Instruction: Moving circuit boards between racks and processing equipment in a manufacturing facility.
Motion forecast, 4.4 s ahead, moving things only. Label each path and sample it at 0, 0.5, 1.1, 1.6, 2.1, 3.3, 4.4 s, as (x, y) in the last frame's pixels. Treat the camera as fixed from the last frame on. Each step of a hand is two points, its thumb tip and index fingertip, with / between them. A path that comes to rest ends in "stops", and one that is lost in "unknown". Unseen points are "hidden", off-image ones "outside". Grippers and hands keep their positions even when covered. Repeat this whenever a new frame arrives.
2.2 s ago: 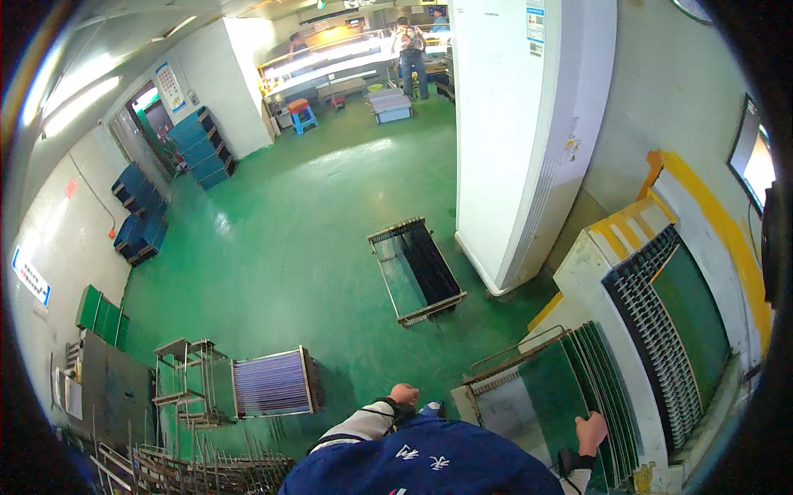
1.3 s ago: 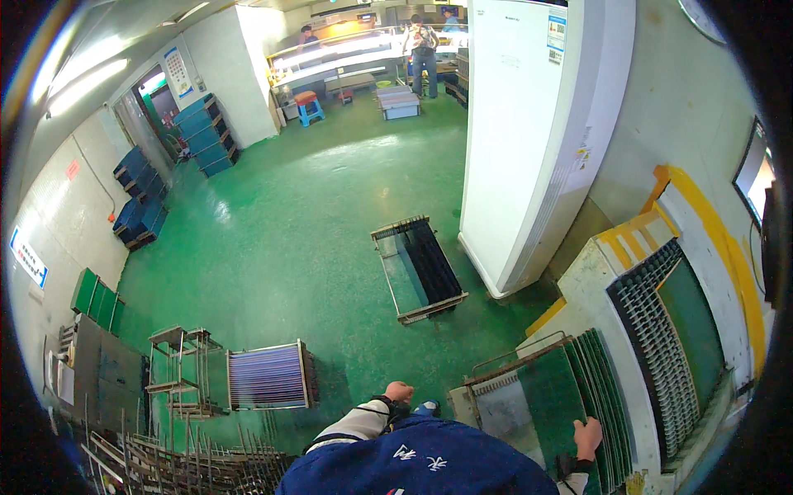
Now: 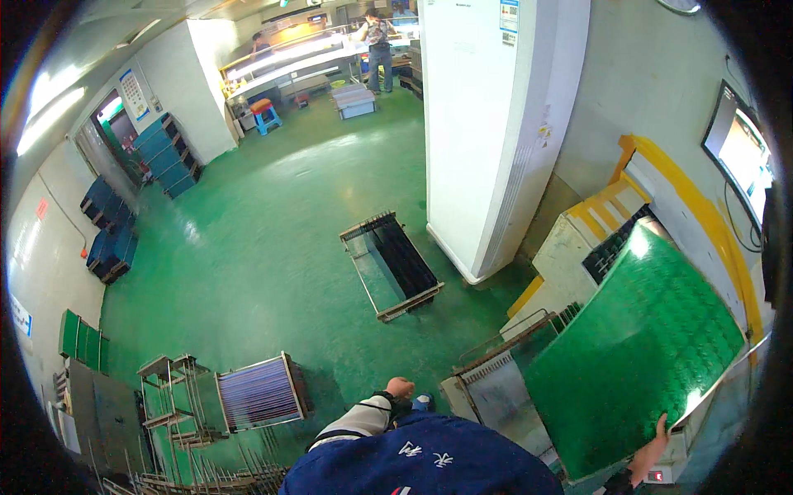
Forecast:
green circuit board: (634, 356) (647, 340) (667, 341) (676, 334) (679, 331) (674, 315) (674, 315)
right hand: (661, 420)/(664, 414) (625, 418)/(641, 405) (638, 395)/(633, 397) (639, 384)/(633, 386) (641, 380)/(636, 382) (600, 386)/(599, 386) (580, 400)/(591, 395)

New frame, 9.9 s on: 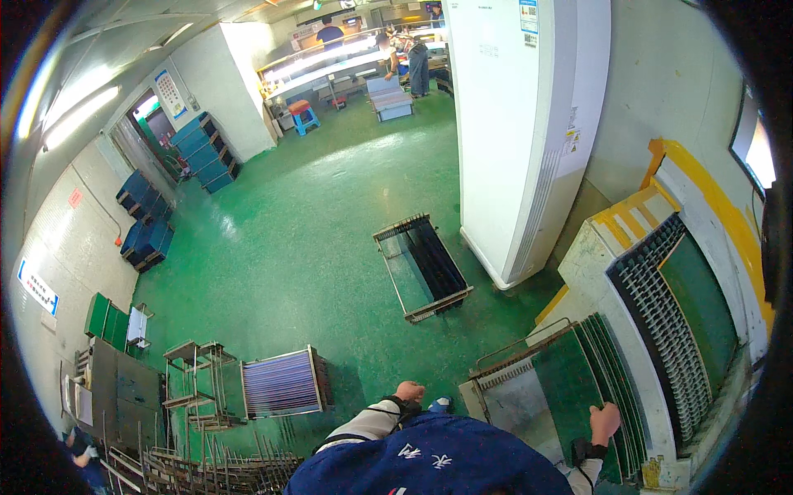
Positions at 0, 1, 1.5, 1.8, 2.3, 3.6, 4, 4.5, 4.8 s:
green circuit board: (571, 400) (571, 400) (570, 401) (568, 404) (589, 403) (683, 352) (685, 349) stops
right hand: (593, 411)/(607, 406) (593, 411)/(607, 407) (591, 412)/(603, 408) (587, 416)/(600, 412) (626, 418)/(640, 412) (656, 403)/(652, 404) (651, 393)/(642, 396) (653, 389)/(643, 392) (655, 388)/(645, 390)

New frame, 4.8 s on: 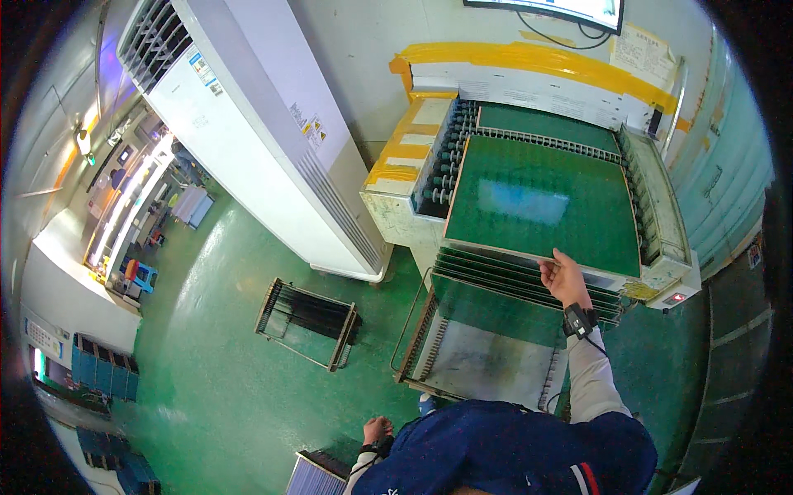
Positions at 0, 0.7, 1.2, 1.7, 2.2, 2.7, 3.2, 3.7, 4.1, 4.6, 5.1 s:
green circuit board: (544, 202) (541, 199) (509, 199) stops
right hand: (558, 249)/(551, 258) (556, 249)/(546, 256) (521, 302)/(523, 297) (514, 309)/(517, 302) (516, 311)/(522, 309) (518, 311)/(527, 305) (522, 308)/(529, 294) stops

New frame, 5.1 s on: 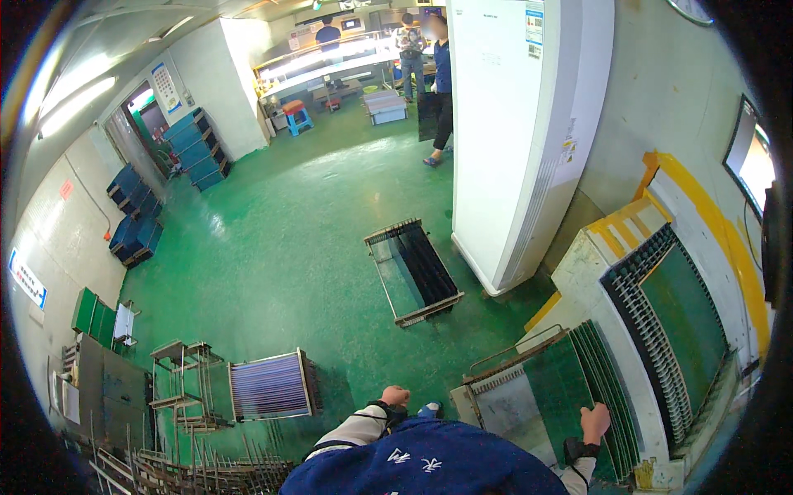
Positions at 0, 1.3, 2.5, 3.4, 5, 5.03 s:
green circuit board: (561, 403) (564, 400) (563, 397) (564, 398) (582, 395) (584, 395)
right hand: (584, 412)/(597, 407) (585, 410)/(598, 404) (586, 408)/(598, 403) (585, 408)/(598, 403) (617, 408)/(629, 404) (617, 410)/(629, 406)

